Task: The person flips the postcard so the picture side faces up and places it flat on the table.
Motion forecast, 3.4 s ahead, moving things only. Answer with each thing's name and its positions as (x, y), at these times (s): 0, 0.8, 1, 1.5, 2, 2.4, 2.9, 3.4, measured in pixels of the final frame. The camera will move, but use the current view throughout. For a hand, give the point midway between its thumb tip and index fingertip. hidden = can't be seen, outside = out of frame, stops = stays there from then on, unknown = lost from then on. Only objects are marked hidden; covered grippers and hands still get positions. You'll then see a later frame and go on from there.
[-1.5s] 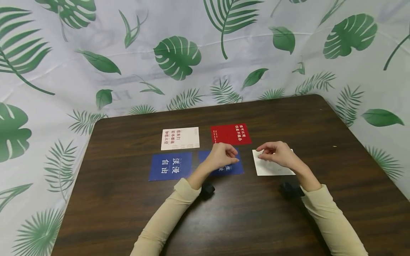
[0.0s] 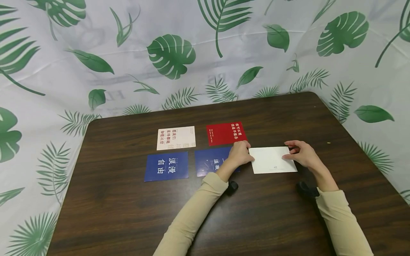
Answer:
red postcard with white back: (273, 160) (273, 160) (273, 160) (274, 156) (271, 146) (271, 151) (269, 155) (270, 155)
left hand: (254, 153) (252, 154) (252, 153) (253, 152) (255, 144) (253, 152) (255, 158) (254, 160)
right hand: (285, 151) (286, 152) (287, 152) (295, 150) (293, 144) (293, 150) (288, 155) (287, 157)

